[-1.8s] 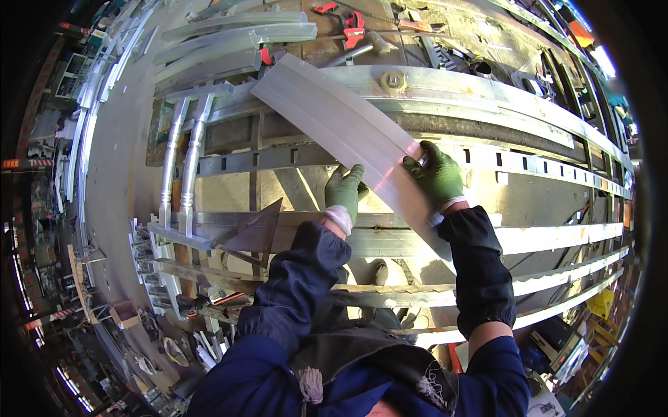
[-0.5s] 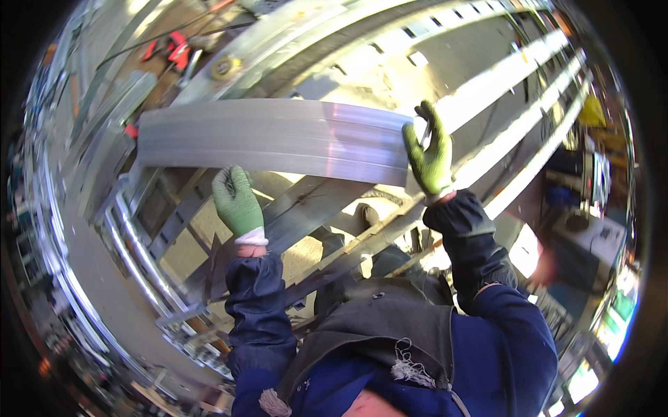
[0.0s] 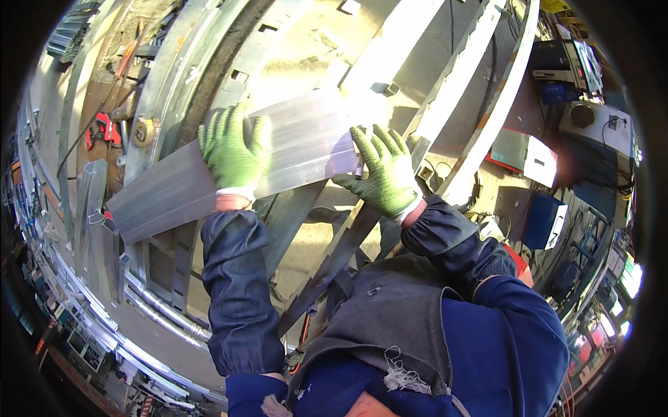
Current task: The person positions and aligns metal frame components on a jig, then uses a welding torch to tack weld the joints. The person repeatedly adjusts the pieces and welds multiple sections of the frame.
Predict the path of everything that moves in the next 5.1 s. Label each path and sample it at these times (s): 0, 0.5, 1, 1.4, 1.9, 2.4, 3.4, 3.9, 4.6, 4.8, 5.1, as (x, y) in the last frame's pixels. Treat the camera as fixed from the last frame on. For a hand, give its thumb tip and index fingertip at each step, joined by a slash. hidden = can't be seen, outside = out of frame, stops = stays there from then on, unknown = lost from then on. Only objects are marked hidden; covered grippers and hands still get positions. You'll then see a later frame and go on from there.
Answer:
pair of square metal tubes: (188, 164) (193, 164) (195, 162) (196, 163) (197, 160) (190, 155) (204, 145) stops
square metal tube: (195, 190) (202, 189) (204, 187) (205, 188) (205, 187) (201, 182) (207, 178) stops
metal triangle square: hidden hidden hidden hidden hidden hidden (230, 299) (203, 311) (235, 203) (209, 194) (263, 164)
marker pen: (362, 156) (386, 145) (392, 160) (364, 158) (361, 149) (365, 158) (397, 258) (380, 244) (323, 202) (331, 195) (369, 173)
left hand: (267, 120)/(244, 103) (264, 119)/(246, 103) (264, 119)/(245, 104) (264, 118)/(247, 107) (265, 117)/(249, 109) (256, 139)/(219, 122) (254, 287)/(238, 282) (183, 315)/(176, 308) (259, 221)/(251, 192) (273, 207)/(261, 180) (267, 192)/(269, 172)
right hand: (341, 176)/(357, 127) (357, 174)/(372, 124) (371, 182)/(389, 128) (345, 177)/(367, 128) (348, 175)/(363, 120) (353, 181)/(366, 128) (380, 258)/(368, 245) (365, 242)/(352, 228) (306, 215)/(296, 184) (311, 199)/(307, 169) (357, 168)/(355, 140)

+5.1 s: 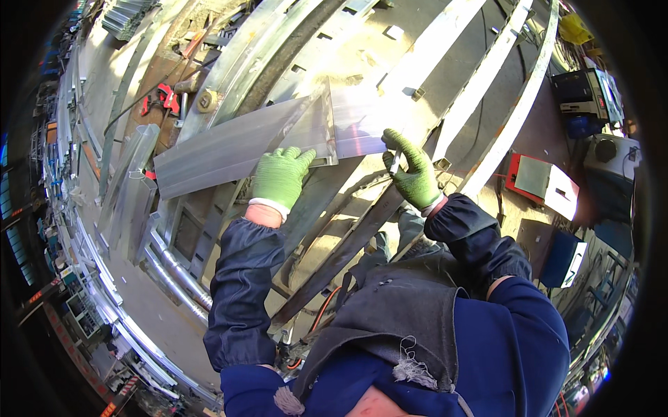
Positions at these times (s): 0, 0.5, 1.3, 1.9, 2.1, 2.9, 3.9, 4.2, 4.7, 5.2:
metal triangle square: (310, 133) (316, 131) (316, 131) (316, 132) (318, 131) (318, 134) (324, 131) stops
marker pen: (396, 162) (397, 165) (388, 153) (387, 155) (388, 155) (387, 156) (403, 149) (407, 128) (359, 104) (363, 111)
left hand: (307, 169)/(311, 151) (311, 174)/(317, 155) (306, 173)/(315, 156) (320, 178)/(319, 163) (321, 178)/(320, 161) (317, 176)/(298, 125) (318, 177)/(303, 123) stops
right hand: (386, 157)/(386, 132) (391, 159)/(389, 138) (379, 156)/(383, 125) (379, 156)/(381, 127) (379, 157)/(381, 128) (379, 157)/(382, 128) (386, 156)/(398, 133) (390, 121)/(390, 107) (352, 104)/(351, 92) (350, 105)/(346, 94)

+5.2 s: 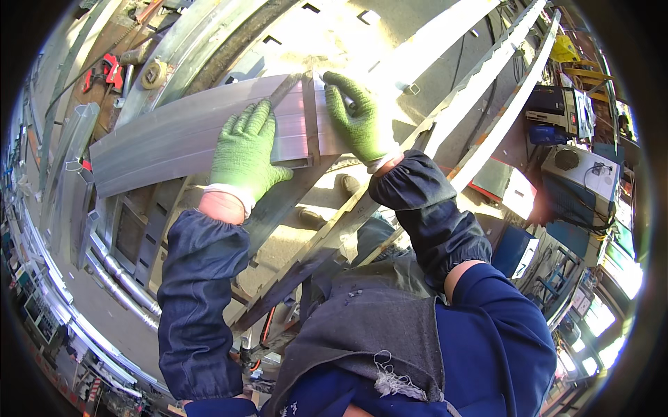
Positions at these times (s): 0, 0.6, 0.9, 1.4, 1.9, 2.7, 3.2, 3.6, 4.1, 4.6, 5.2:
metal triangle square: (295, 121) (297, 120) (297, 120) (298, 123) (326, 213) (375, 377) (369, 399) outside outside (378, 365) (395, 361)
marker pen: (345, 101) (343, 103) (348, 136) (372, 226) (430, 262) (380, 356) (336, 389) outside outside (308, 391) (335, 362)
right hand: (332, 91)/(328, 78) (328, 91)/(324, 79) (330, 123)/(325, 111) (342, 203)/(337, 185) (386, 209)/(382, 179) (403, 262)/(390, 238) (367, 284)/(348, 268) (356, 329)/(336, 327) (373, 361)/(354, 350) (374, 228)/(341, 196) (476, 193)/(401, 170)

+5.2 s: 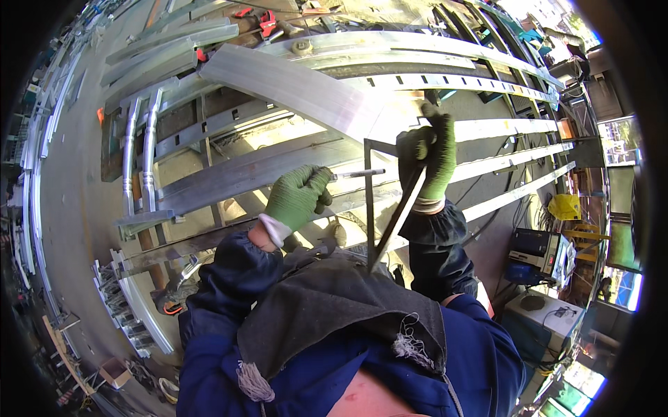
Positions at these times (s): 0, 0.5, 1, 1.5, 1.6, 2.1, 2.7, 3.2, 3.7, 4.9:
pair of square metal tubes: (303, 80) (303, 80) (303, 80) (303, 80) (303, 80) (303, 80) (303, 80) (291, 81) (302, 49) (441, 71)
metal triangle square: (392, 193) (382, 183) (375, 178) (359, 157) (358, 143) (375, 48) (391, 44) (375, 37) stops
marker pen: (355, 174) (367, 185) (365, 183) (363, 159) (364, 148) (387, 70) (395, 43) (378, 37) stops
left hand: (329, 172)/(334, 183) (342, 175)/(351, 197) (337, 174)/(347, 197) (334, 160)/(339, 192) (329, 151)/(334, 178) (267, 144)/(261, 145) (269, 154)/(266, 154) (270, 151)/(267, 151) (268, 154)/(266, 154) (273, 147)/(269, 148)
right hand: (444, 118)/(420, 106) (474, 136)/(444, 112) (436, 131)/(419, 110) (403, 133)/(381, 145) (395, 136)/(376, 148) (381, 71)/(378, 64) (392, 51)/(404, 57) (359, 122)/(353, 120) (369, 114)/(364, 100) (455, 113)/(462, 106)

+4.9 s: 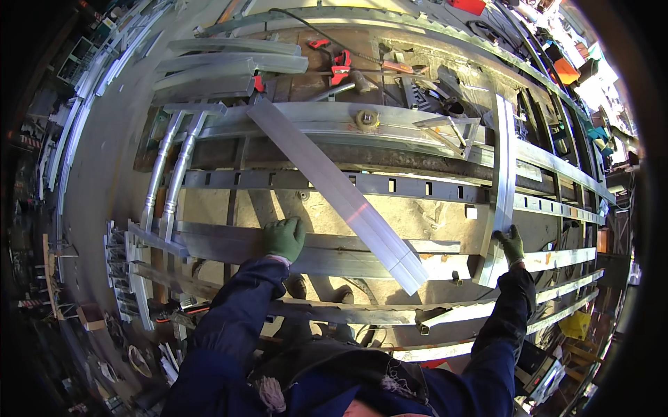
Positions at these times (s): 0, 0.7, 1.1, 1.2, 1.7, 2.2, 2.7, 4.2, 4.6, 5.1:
square metal tube: (336, 186) (328, 183) (316, 183) (317, 183) (332, 179) (324, 184) (328, 188) (320, 190) (320, 189) (314, 182)
square metal tube: (327, 194) (327, 194) (327, 194) (327, 194) (327, 194) (327, 194) (327, 194) (309, 198) (306, 198) (296, 190)
right hand: (498, 231)/(509, 223) (363, 236)/(376, 207) (338, 234)/(342, 217) (335, 232)/(341, 216) (360, 230)/(365, 215) (351, 233)/(355, 219) (348, 231)/(355, 206) (327, 214)/(334, 216) (327, 214)/(334, 213) (312, 199)/(315, 203)

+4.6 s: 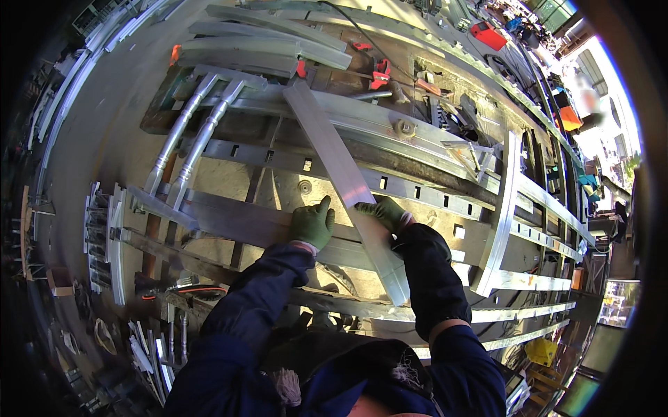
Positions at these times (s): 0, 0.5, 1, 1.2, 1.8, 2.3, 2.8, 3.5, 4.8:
square metal tube: (354, 183) (351, 175) (350, 169) (348, 168) (341, 175) (356, 180) (348, 171) (339, 170) (339, 171)
square metal tube: (342, 189) (338, 179) (336, 170) (333, 167) (331, 178) stops
metal frame with two balusters: (186, 133) (186, 133) (186, 133) (186, 133) (176, 133) (199, 133) (188, 129) (265, 145) (312, 169)
left hand: (332, 211)/(328, 198) (331, 212)/(329, 199) (322, 206)/(322, 191) (296, 202)/(292, 188) (157, 196)/(153, 209) (171, 186)/(174, 193) (149, 188)/(156, 183) (271, 249)/(256, 220) (318, 259)/(307, 226)
right hand: (356, 209)/(358, 209) (347, 191)/(344, 195) (340, 179)/(337, 183) (342, 177)/(338, 181) (366, 225)/(375, 216) (343, 273)/(363, 260) (329, 269)/(349, 253) (326, 266)/(343, 248) (333, 266)/(349, 250)

